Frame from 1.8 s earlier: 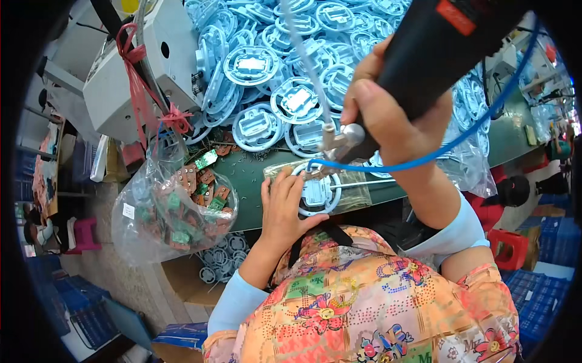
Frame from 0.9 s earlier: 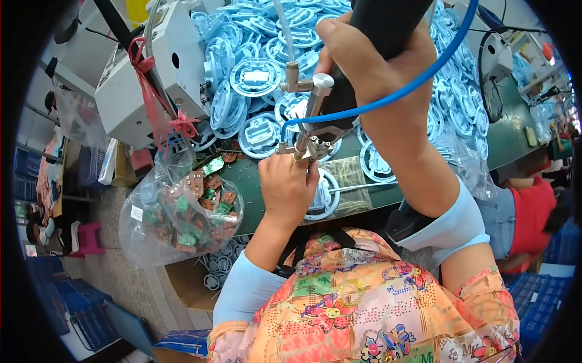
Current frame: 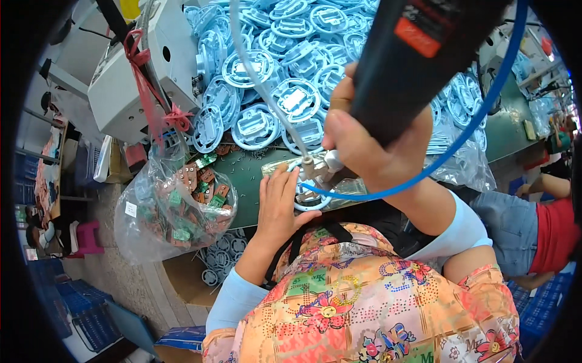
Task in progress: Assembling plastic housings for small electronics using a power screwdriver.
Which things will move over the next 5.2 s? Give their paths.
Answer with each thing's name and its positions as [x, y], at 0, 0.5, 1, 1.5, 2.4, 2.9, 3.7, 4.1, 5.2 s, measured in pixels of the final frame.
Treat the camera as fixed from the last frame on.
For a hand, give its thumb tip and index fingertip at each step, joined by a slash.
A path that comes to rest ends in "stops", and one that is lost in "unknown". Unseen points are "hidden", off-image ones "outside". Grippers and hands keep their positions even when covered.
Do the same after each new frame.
black power screwdriver: [396, 77] [385, 88] [370, 90] [442, 69] [402, 63] [416, 59] [433, 32] stops
blue round housing with attached rod: [307, 185] [303, 174] [302, 174] [301, 187] [295, 180] [294, 180] [259, 197] [213, 284] hidden
blue round housing base: [295, 101] [295, 101] [295, 101] [295, 101] [295, 101] [295, 101] [295, 101] [295, 101] [328, 171]
left hand: [314, 215]/[298, 172] [319, 199]/[293, 157] [317, 201]/[297, 163] [313, 216]/[295, 170] [317, 200]/[324, 184] [317, 203]/[323, 181] [259, 223]/[244, 193] [215, 269]/[205, 253] [278, 189]/[276, 186]
right hand: [336, 113]/[350, 62] [320, 128]/[324, 49] [304, 128]/[311, 79] [416, 53]/[405, 6] [357, 78]/[366, 34] [375, 63]/[380, 28] [344, 156]/[344, 138] [331, 137]/[314, 126] [352, 171]/[352, 162]

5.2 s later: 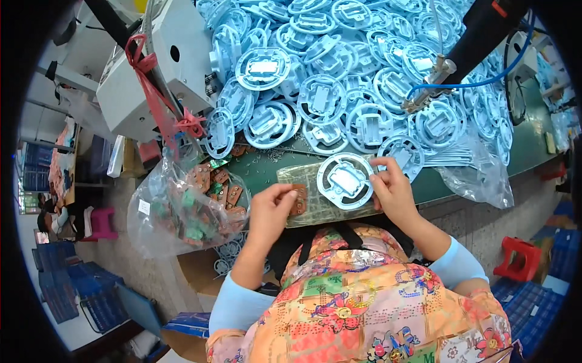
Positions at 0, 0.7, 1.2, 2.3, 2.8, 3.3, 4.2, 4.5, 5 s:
blue round housing base: [346, 181] [335, 185] [335, 187] [336, 186] [334, 186] [328, 187] [330, 186] [332, 188] [335, 188]
small brown circuit board: [297, 199] [305, 198] [328, 189] [329, 186] [327, 188] [322, 189] [326, 188] stops
thin light blue plastic rod: hidden hidden hidden hidden hidden [387, 213] [376, 180] [373, 185] [381, 185]
blue round housing base: [400, 157] [400, 157] [400, 157] [400, 157] [400, 157] [383, 176] [289, 150] stops
left hand: [293, 193]/[292, 188] [300, 205]/[304, 196] [325, 194]/[328, 186] [326, 207]/[332, 184] [334, 217]/[327, 187] [336, 215]/[321, 186] [340, 215]/[324, 185] [341, 216]/[327, 186] [341, 216]/[331, 185]
right hand: [371, 179]/[371, 170] [366, 208]/[353, 196] [358, 214]/[347, 202] [444, 165]/[444, 160] [447, 165]/[449, 163] [389, 211]/[389, 180] [385, 186]/[384, 177] [378, 189]/[378, 184] [376, 189]/[375, 184]

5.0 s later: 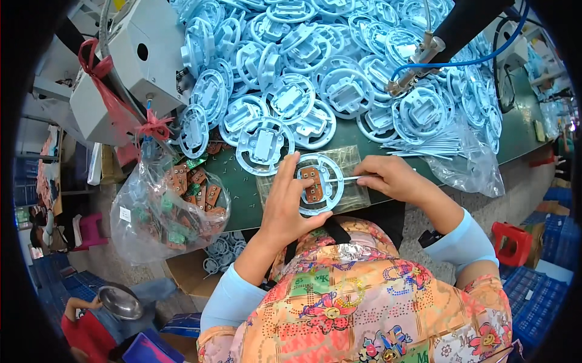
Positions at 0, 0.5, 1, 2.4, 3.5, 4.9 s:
black power screwdriver: [458, 29] [458, 29] [458, 29] [478, 46] [430, 90] [355, 44]
thin light blue plastic rod: [366, 177] [364, 176] [353, 179] [369, 175] stops
left hand: [325, 212]/[312, 180] [323, 212]/[314, 182] [326, 182]/[315, 177] [326, 183]/[315, 179] [328, 190]/[315, 178] [319, 211]/[314, 179]
right hand: [360, 182]/[359, 176] [356, 184]/[356, 177] [367, 174]/[368, 166] [467, 37]/outside [400, 114]/outside [298, 68]/[303, 2]

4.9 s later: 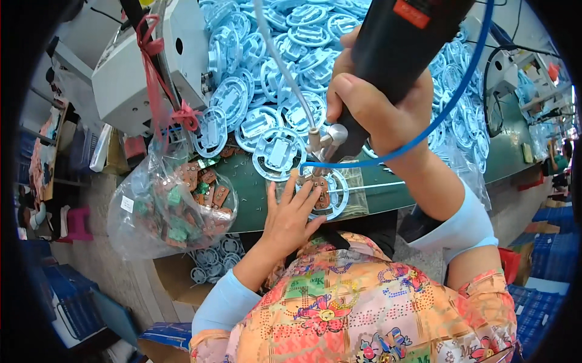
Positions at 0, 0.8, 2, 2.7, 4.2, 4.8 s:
black power screwdriver: [382, 73] [430, 83] [450, 101] [438, 113] [470, 48] [470, 48]
small brown circuit board: [319, 192] [323, 188] [316, 182] [318, 181] [324, 186] [324, 186]
thin light blue plastic rod: [371, 186] hidden hidden hidden hidden [356, 163]
blue round housing base: [279, 154] [279, 154] [279, 154] [279, 154] [301, 151] [258, 122]
left hand: [321, 220]/[319, 189] [318, 191]/[316, 178] [315, 206]/[314, 201] [314, 206]/[317, 184] [262, 161]/[266, 151] [244, 166]/[222, 145]
right hand: [344, 84]/[352, 37] [406, 67]/[403, 23] [423, 110]/[418, 37] [376, 131]/[389, 77] [343, 168]/[346, 129] [442, 124]/[448, 118]

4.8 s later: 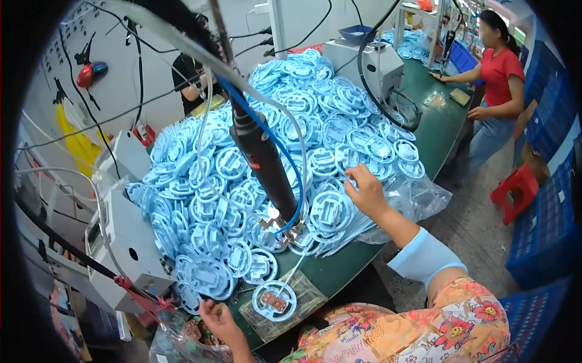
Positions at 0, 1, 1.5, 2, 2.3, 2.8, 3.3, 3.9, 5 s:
thin light blue plastic rod: [296, 266] [299, 272] [304, 271] [312, 270] [308, 270] [302, 269] [301, 268] [305, 269] [305, 265]
blue round housing shell: hidden hidden hidden hidden [203, 139] [233, 168] [269, 239] stops
left hand: [223, 308]/[201, 301] [274, 306]/[255, 295] [275, 303]/[261, 295] [281, 309]/[269, 300] [278, 309]/[267, 301] [275, 303]/[261, 295] [273, 301]/[259, 292] [278, 302]/[265, 295] [275, 305]/[264, 300]
right hand: [347, 181]/[348, 172] [258, 141]/[253, 130] [211, 180]/[202, 172] [222, 144]/[208, 124] [228, 144]/[216, 129] [235, 151]/[232, 150] [234, 180]/[233, 159] [221, 164]/[224, 160] [245, 166]/[251, 165]

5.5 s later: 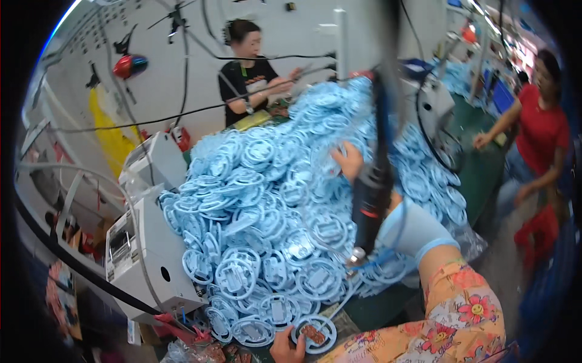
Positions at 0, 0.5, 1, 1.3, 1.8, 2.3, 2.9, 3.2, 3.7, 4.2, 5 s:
thin light blue plastic rod: [343, 304] [333, 299] [356, 288] [355, 294] [361, 300] hidden hidden hidden hidden [357, 314] hidden
blue steering-wheel-shaped cover: [329, 163] [397, 169] [322, 332] [321, 334] [323, 333] [331, 322] [333, 313] [329, 327] [323, 328] [315, 342] [332, 322]
left hand: [303, 334]/[292, 327] [297, 330]/[282, 316] [306, 338]/[301, 326] [306, 338]/[303, 328] [307, 341]/[307, 332] [306, 341]/[306, 333] [308, 342]/[305, 335] [303, 340]/[293, 332] [304, 342]/[293, 334] [302, 336]/[302, 333] [309, 343]/[302, 332]
right hand: [335, 149]/[340, 150] [407, 168]/[407, 164] [342, 337]/[325, 332] [343, 347]/[312, 321] [345, 344]/[307, 318] [344, 322]/[331, 300] [345, 335]/[317, 296] [341, 345]/[317, 308] [337, 347]/[312, 310] [337, 355]/[302, 335] [350, 333]/[312, 307]

